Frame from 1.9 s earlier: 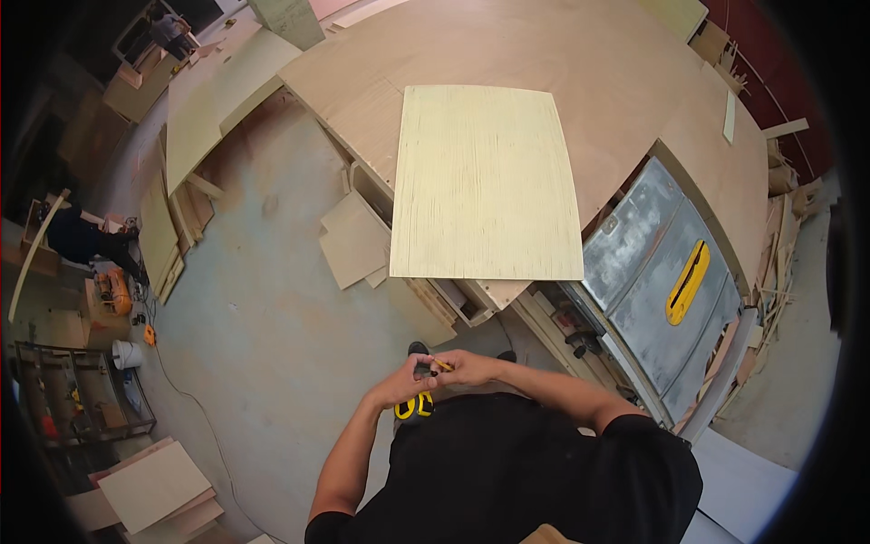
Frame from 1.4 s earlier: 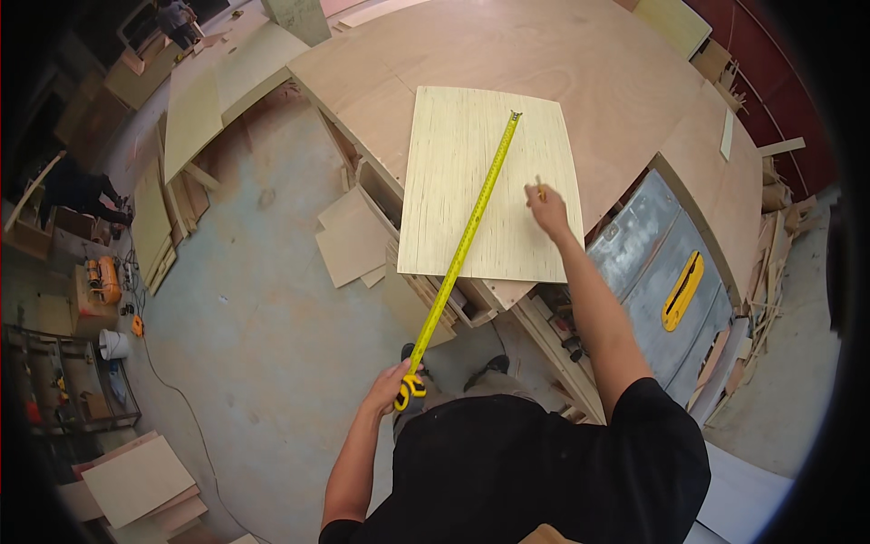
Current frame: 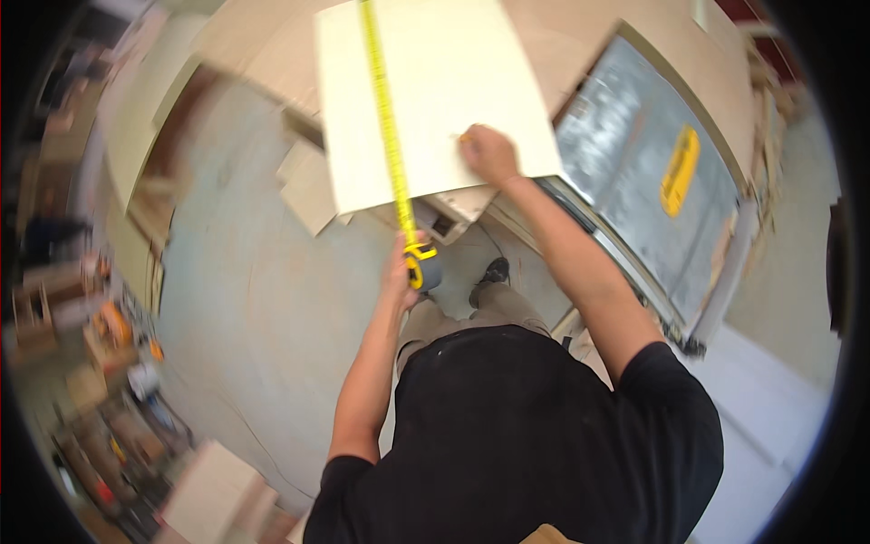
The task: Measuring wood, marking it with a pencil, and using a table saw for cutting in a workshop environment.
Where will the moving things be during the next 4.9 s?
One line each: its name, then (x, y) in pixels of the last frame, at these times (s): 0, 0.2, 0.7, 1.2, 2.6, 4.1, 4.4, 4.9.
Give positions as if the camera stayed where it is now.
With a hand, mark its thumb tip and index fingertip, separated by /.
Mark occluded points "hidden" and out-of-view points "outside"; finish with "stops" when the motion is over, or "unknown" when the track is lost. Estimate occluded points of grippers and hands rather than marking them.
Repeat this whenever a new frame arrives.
yellow and grey tape measure: (423, 265) (384, 269) (330, 266) (346, 252) (531, 302) (578, 239) (586, 227) (582, 231)
yellow pencil: (462, 137) (470, 251) (534, 229) hidden (594, 397) (630, 343) (636, 332) (634, 334)
pale plywood panel: (428, 95) (428, 95) (428, 95) (421, 101) (639, 307) (666, 255) stops
left hand: (398, 232)/(424, 238) (353, 232)/(377, 239) (290, 234)/(323, 237) (353, 216)/(357, 220) (565, 295)/(572, 256) (605, 226)/(607, 196) (609, 218)/(613, 184) (608, 222)/(613, 189)
right hand: (464, 143)/(470, 143) (465, 243)/(471, 252) (545, 217)/(546, 213) (532, 169)/(522, 175) (594, 381)/(585, 382) (631, 328)/(620, 333) (637, 317)/(626, 321) (635, 321)/(624, 323)

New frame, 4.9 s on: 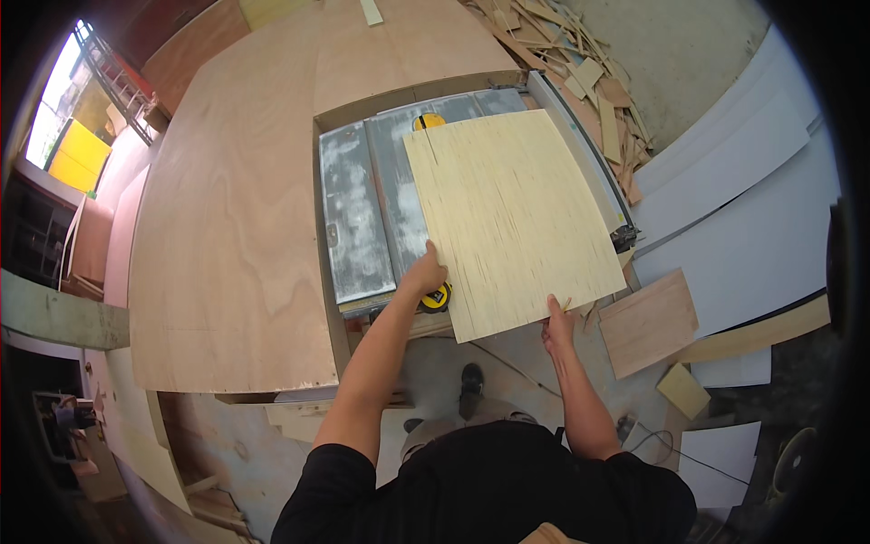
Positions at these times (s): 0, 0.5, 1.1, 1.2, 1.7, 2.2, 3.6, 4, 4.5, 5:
yellow and grey tape measure: (435, 296) (435, 294) (425, 261) (430, 265) (427, 262) (414, 300) (418, 260) (403, 221) (383, 205) (396, 341)
yellow pencil: (565, 305) (563, 302) (552, 268) (557, 274) (552, 278) (526, 278) (502, 182) (487, 150) hidden hidden
pale plywood panel: (513, 219) (514, 218) (502, 196) (506, 203) (505, 200) (512, 193) (477, 136) (468, 110) (462, 95) (464, 67)
left hand: (442, 269)/(425, 242) (440, 264)/(423, 238) (431, 237)/(414, 211) (434, 242)/(417, 216) (434, 242)/(418, 212) (423, 267)/(423, 239) (437, 241)/(424, 210) (420, 202)/(412, 175) (381, 175)/(356, 164) (388, 300)/(373, 292)
right hand: (553, 296)/(549, 307) (550, 291)/(546, 303) (540, 263)/(536, 279) (541, 269)/(536, 285) (542, 277)/(550, 286) (525, 287)/(528, 257) (501, 187)/(504, 176) (486, 155)/(488, 146) (502, 136)/(515, 134) (527, 73)/(529, 79)

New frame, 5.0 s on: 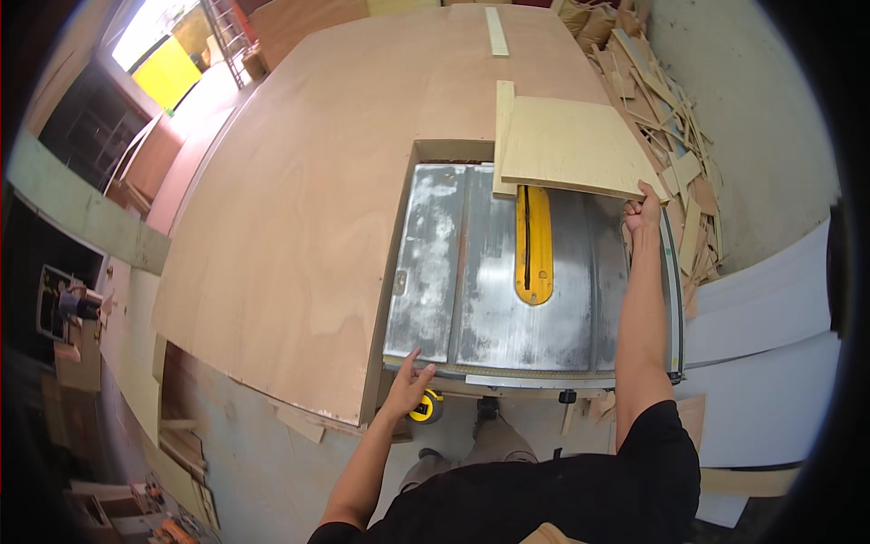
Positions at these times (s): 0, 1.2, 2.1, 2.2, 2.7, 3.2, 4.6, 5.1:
yellow and grey tape measure: (426, 407) (323, 478) (262, 433) (256, 428) outside outside outside outside
pale plywood panel: (578, 144) (300, 350) (240, 301) stops
left hand: (432, 368)/(418, 351) (298, 457)/(311, 466) (322, 458)/(324, 462) (330, 462)/(328, 463) outside outside outside outside
right hand: (641, 178)/(639, 185) (496, 152)/(517, 138) outside outside outside outside outside unknown

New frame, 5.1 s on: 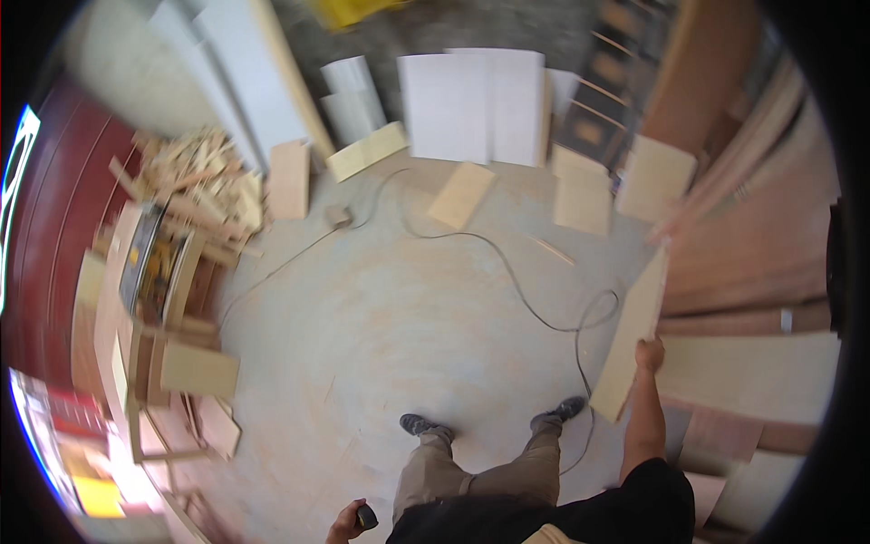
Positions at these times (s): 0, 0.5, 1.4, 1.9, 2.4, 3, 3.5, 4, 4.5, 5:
yellow and grey tape measure: (366, 517) (310, 472) (166, 313) (152, 310) (147, 306) (145, 300) (144, 294) stops
large pale plywood panel: (633, 337) (464, 304) (166, 241) (175, 263) (175, 261) (171, 258) (167, 253) (159, 252) (155, 250) (153, 247)
left hand: (364, 499)/(368, 505) (300, 460)/(304, 461) (154, 301)/(161, 305) (147, 300)/(145, 301) (144, 294)/(144, 295) (143, 291)/(141, 292) (140, 286)/(140, 287) stops
right hand: (643, 342)/(650, 338) (430, 297)/(444, 284) (144, 238)/(147, 235) (164, 268)/(168, 271) (164, 266)/(166, 273) (159, 262)/(161, 267) (155, 258)/(158, 263) (149, 251)/(153, 248) (147, 248)/(146, 244) (145, 244)/(144, 243)

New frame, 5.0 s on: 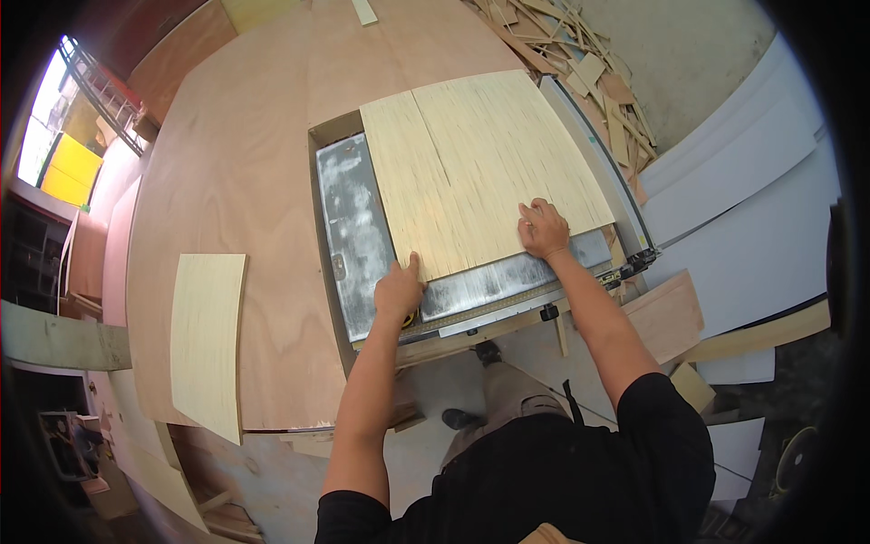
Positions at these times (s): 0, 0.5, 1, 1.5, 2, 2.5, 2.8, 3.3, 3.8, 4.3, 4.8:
yellow and grey tape measure: (408, 317) (399, 287) (390, 236) (405, 346) (425, 449) (409, 494) (411, 503) (437, 488) (466, 498) (471, 470) (466, 357)
yellow pencil: hidden hidden hidden (562, 172) (496, 220) (329, 427) (442, 407) hidden hidden hidden hidden
large pale plywood panel: (483, 170) (473, 149) (481, 117) (480, 106) (414, 112) (228, 306) stops
wide plywood offcut strip: hidden hidden (401, 128) (394, 132) (394, 132) (394, 132) (394, 132) (394, 132) (406, 130) (462, 47) (622, 134)
left hand: (423, 287)/(411, 256) (414, 254)/(401, 225) (402, 205)/(388, 180) (406, 305)/(368, 291) (411, 413)/(418, 415) (387, 466)/(397, 466) (384, 483)/(404, 486) (428, 469)/(436, 468) (452, 489)/(457, 486) (469, 461)/(464, 463) (477, 365)/(456, 343)
right hand: (525, 223)/(522, 209) (510, 195)/(509, 183) (492, 151)/(493, 143) (564, 136)/(558, 148) (501, 156)/(496, 156) (285, 409)/(285, 409) (413, 390)/(412, 393) (363, 350)/(366, 353) (404, 95)/(416, 92) (514, 12)/(506, 19) (479, 345)/(481, 339)

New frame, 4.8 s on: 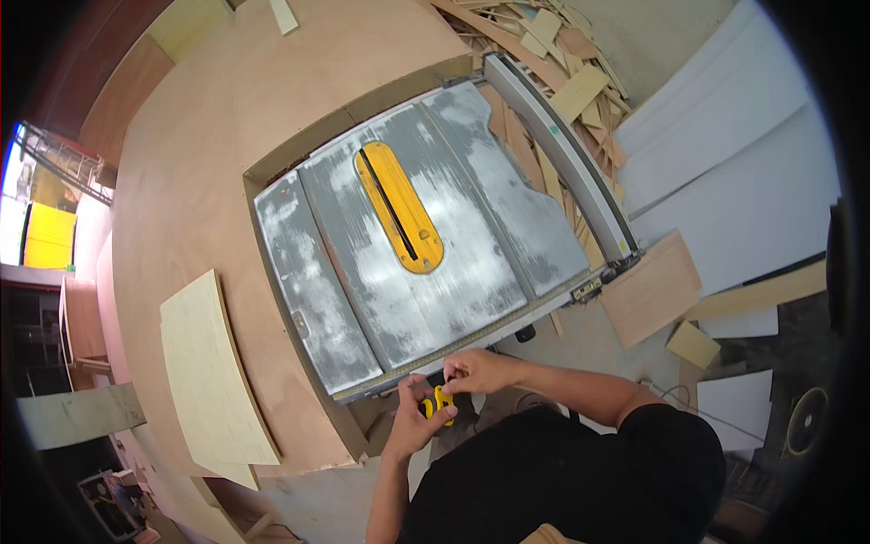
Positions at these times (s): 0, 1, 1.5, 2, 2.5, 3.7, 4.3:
yellow and grey tape measure: (438, 405) (305, 391) (303, 368) (309, 334) (313, 321) (336, 304) (347, 294)
grey table saw rip fence: (570, 150) (570, 150) (570, 150) (571, 146) (583, 142) (593, 131) (599, 129)
left hand: (450, 413)/(428, 389) (311, 368)/(312, 375) (308, 347)/(309, 353) (310, 312)/(308, 313) (316, 299)/(315, 300) (339, 277)/(337, 277) (350, 268)/(350, 268)
right hand: (448, 394)/(451, 385) (535, 311)/(521, 316) (549, 293)/(542, 296) (530, 316)/(516, 327) stops

